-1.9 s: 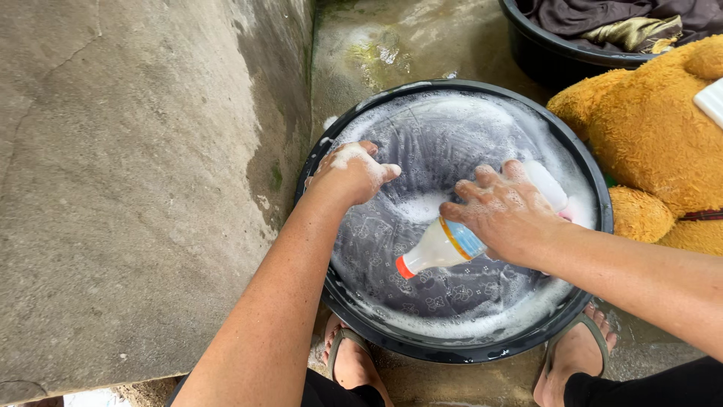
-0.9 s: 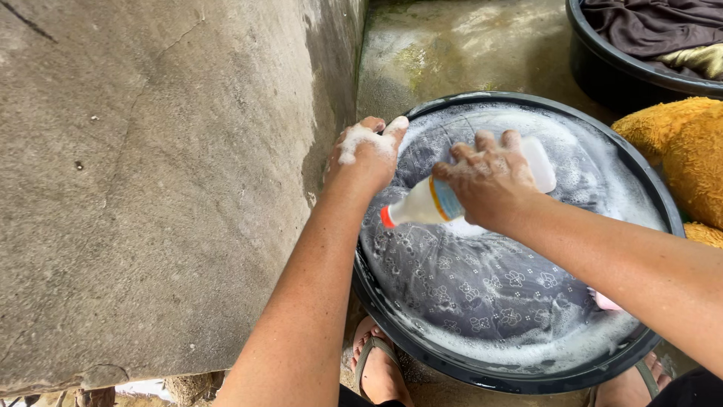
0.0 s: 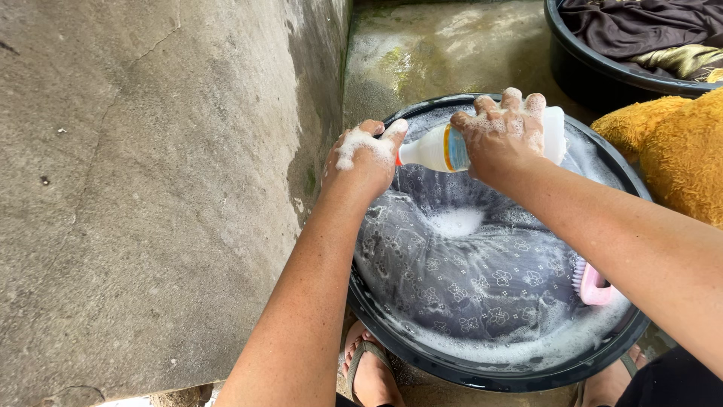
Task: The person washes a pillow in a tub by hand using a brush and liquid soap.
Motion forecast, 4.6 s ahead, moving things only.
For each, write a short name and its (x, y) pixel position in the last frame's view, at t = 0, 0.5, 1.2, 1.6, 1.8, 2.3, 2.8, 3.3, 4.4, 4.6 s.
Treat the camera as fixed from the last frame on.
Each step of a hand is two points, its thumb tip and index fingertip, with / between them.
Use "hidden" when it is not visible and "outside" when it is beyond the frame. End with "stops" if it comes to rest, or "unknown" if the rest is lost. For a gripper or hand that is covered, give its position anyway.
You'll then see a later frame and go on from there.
white soap bottle with red cap: (483, 145) (485, 174) (565, 212) (591, 212) (585, 207) (706, 60) outside outside (572, 113) (576, 113)
gray patterned pillow: (472, 237) (472, 237) (472, 237) (472, 237) (472, 237) (472, 237) (472, 237) (472, 237) (472, 237) (488, 199)
left hand: (403, 123)/(379, 124) (408, 124)/(383, 126) (440, 127)/(412, 126) (448, 135)/(418, 134) (447, 137)/(415, 134) (532, 169)/(489, 115) (592, 121)/(567, 45) (562, 110)/(549, 41) (438, 188)/(406, 142) (424, 197)/(385, 155)
right hand: (477, 173)/(455, 124) (473, 187)/(448, 154) (543, 236)/(498, 189) (566, 245)/(522, 191) (567, 240)/(524, 180) (579, 140)/(587, 70) outside outside (565, 114)/(586, 115) (558, 116)/(582, 109)

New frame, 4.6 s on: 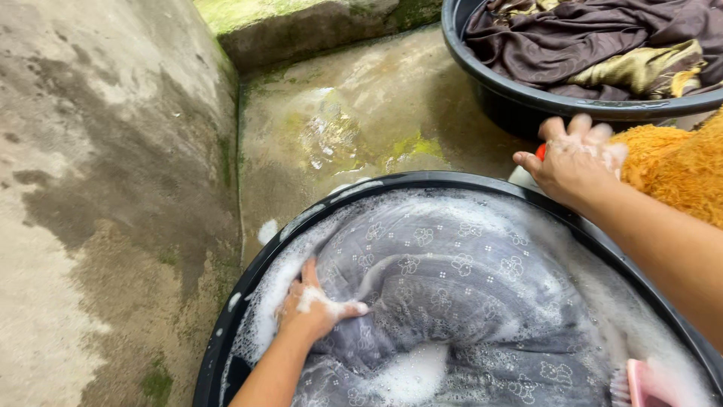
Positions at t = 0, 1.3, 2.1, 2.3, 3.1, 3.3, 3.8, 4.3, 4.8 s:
gray patterned pillow: (446, 317) (360, 323) (385, 347) (398, 341) (377, 368) (362, 387) (392, 365) (418, 345) (417, 352)
pink scrub brush: (641, 387) hidden hidden hidden (573, 340) (413, 397) (414, 382) (336, 335) (406, 341)
left hand: (365, 309)/(303, 256) (292, 234)/(266, 198) outside/(267, 390) outside/(245, 394) (295, 369)/(231, 338) (281, 298)/(256, 269) (279, 342)/(239, 317) (283, 398)/(273, 363) (283, 361)/(276, 339)
right hand: (513, 161)/(543, 145) (408, 381)/(404, 321) (548, 331)/(571, 300) (560, 324)/(576, 330) (552, 363)/(597, 346) (436, 405)/(471, 348) (419, 356)/(436, 369) (329, 342)/(366, 317) (404, 344)/(432, 335)

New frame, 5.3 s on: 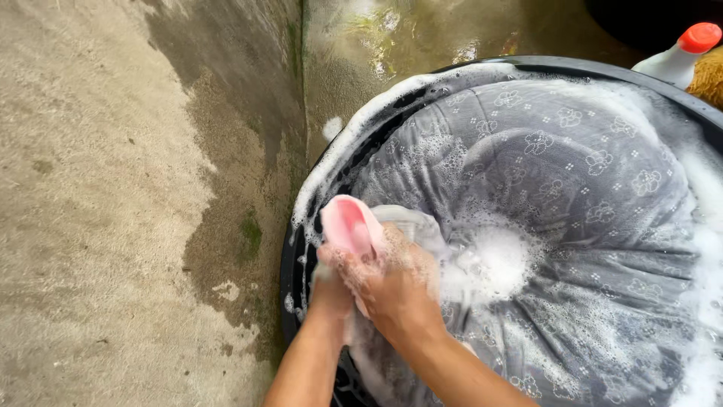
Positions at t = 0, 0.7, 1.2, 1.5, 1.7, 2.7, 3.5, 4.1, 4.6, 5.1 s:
gray patterned pillow: (514, 243) (511, 243) (502, 245) (503, 240) (508, 240) (528, 249) (502, 254) (498, 250) (534, 261) (533, 262)
pink scrub brush: (355, 237) (432, 250) (397, 240) (399, 226) (417, 225) hidden (438, 275) (354, 233) (519, 269) (404, 239)
left hand: (349, 241)/(373, 245) (336, 245)/(336, 239) (325, 248)/(331, 245) (321, 230)/(325, 214) (331, 230)/(331, 220) (368, 231)/(361, 227) (345, 255)/(348, 278) (325, 234)/(343, 233) (408, 255)/(373, 240) (422, 300)/(409, 278)
right hand: (359, 251)/(367, 250) (406, 231)/(424, 253) (379, 222)/(402, 239) (381, 213)/(394, 228) (403, 218)/(409, 230) (487, 254)/(501, 255) (477, 313)/(444, 288) (406, 270)/(392, 239) (508, 285)/(514, 278) (444, 256)/(430, 225)

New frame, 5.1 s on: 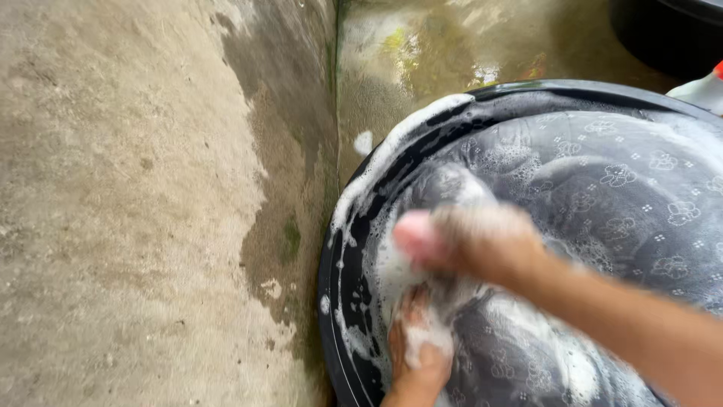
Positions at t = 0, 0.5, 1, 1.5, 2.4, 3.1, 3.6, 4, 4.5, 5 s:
gray patterned pillow: (554, 266) (569, 260) (573, 265) (539, 266) (490, 256) (497, 257) (534, 270) (531, 272) (539, 266) (552, 263)
pink scrub brush: (424, 240) (461, 163) (466, 191) (438, 117) (585, 273) (568, 280) (634, 245) (493, 194) (502, 177) (525, 134)
left hand: (441, 300)/(428, 278) (451, 299)/(445, 285) (452, 304)/(448, 284) (419, 185)/(427, 179) (389, 210)/(359, 199) (494, 288)/(489, 256) (494, 306)/(491, 280) (495, 287)/(496, 263) (505, 265)/(485, 249) (485, 266)/(464, 238)
right hand: (463, 258)/(449, 227) (458, 206)/(447, 173) (463, 165)/(462, 134) (436, 147)/(475, 135) (588, 256)/(575, 267) (596, 251)/(560, 271) (620, 230)/(608, 263) (501, 202)/(513, 198) (516, 161)/(527, 160) (511, 155)/(535, 156)

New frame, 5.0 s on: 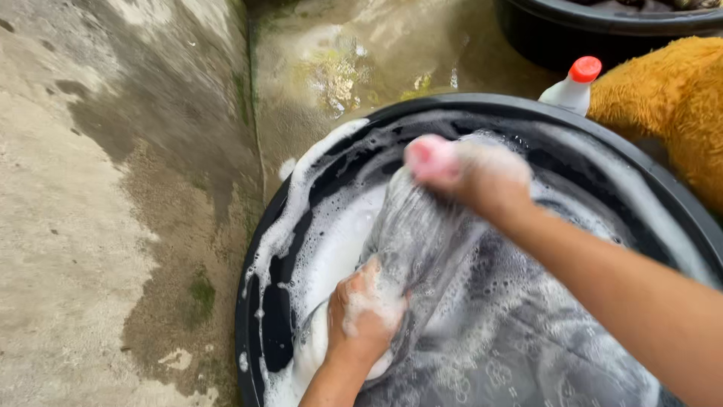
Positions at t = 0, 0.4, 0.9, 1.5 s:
pink scrub brush: (435, 163) (427, 176) (479, 288) (357, 232)
left hand: (412, 301)/(391, 273) (389, 286)/(365, 261) (333, 278)/(289, 276) (379, 285)/(359, 240)
right hand: (424, 185)/(450, 181) (407, 202)/(416, 206) (456, 276)/(468, 278) (339, 252)/(370, 237)

